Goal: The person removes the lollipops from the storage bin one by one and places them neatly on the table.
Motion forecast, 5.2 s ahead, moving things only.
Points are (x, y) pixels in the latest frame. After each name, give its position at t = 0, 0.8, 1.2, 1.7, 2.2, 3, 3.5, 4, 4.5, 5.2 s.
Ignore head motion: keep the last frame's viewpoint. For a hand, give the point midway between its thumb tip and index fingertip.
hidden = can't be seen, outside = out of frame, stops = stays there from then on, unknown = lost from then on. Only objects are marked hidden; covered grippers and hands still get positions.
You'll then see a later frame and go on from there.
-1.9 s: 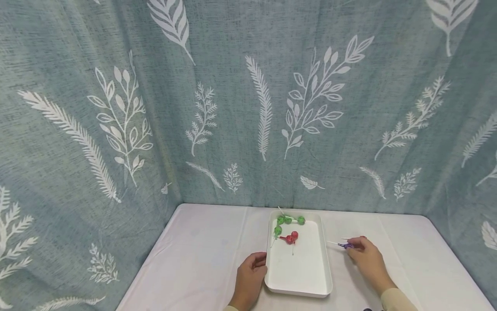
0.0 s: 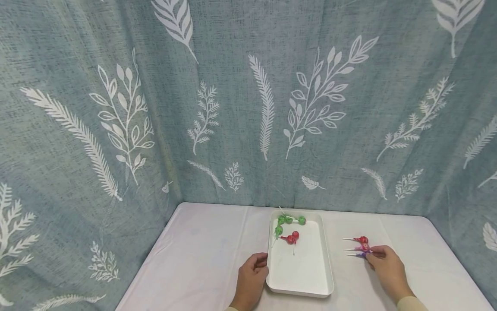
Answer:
right hand: (355, 248) (358, 248) (357, 245) (351, 242) (349, 240) (327, 233) (308, 235) (301, 229) (294, 226) (291, 225)

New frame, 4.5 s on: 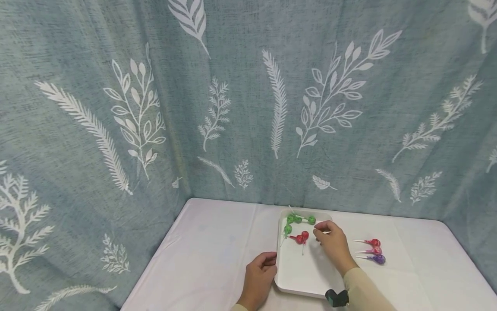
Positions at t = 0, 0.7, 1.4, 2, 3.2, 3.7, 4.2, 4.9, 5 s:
red lollipop: (305, 238) (305, 238) (304, 240) (307, 236) (308, 237) (307, 235) (307, 228) (313, 229) (314, 229)
right hand: (304, 226) (300, 225) (294, 233) (294, 231) (296, 233) (295, 232) (297, 226) (302, 226) (303, 225)

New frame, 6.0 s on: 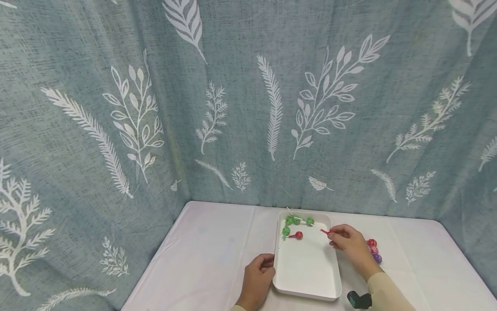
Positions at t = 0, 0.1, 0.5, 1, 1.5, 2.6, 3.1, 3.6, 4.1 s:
red lollipop: (328, 232) (329, 233) (334, 239) (338, 245) (345, 251) (365, 259) (372, 263) stops
right hand: (317, 230) (319, 230) (323, 236) (326, 241) (333, 247) (352, 255) (360, 257) (366, 260) (366, 260)

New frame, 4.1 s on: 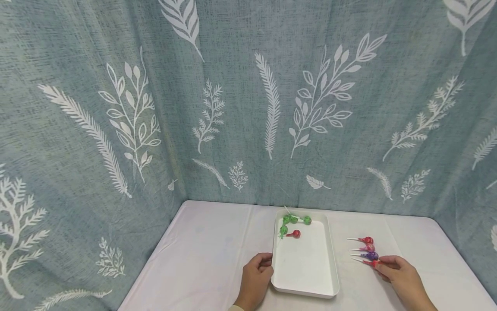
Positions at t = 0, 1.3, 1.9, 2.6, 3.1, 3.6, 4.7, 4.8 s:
right hand: (363, 258) (368, 252) (359, 245) (336, 236) (319, 232) (307, 225) (296, 220) (295, 221)

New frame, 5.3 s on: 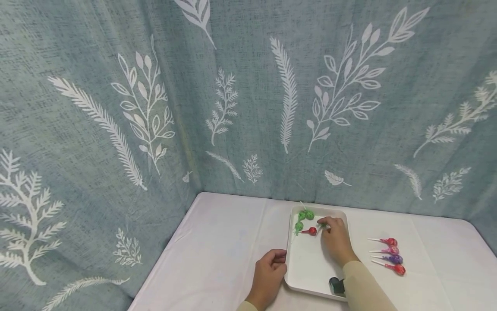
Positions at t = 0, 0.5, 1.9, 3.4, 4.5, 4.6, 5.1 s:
green lollipop: (322, 225) (321, 227) (319, 220) (343, 229) (355, 238) (357, 239) (364, 246)
right hand: (310, 224) (308, 225) (307, 220) (332, 224) (344, 233) (345, 234) (352, 240)

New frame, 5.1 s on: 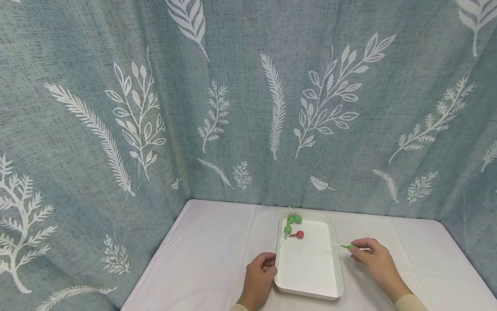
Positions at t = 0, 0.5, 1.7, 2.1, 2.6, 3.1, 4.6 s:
green lollipop: (349, 247) (354, 250) (374, 264) (377, 269) (377, 274) (379, 276) (372, 273)
right hand: (337, 242) (343, 246) (361, 256) (364, 263) (368, 268) (370, 267) (365, 248)

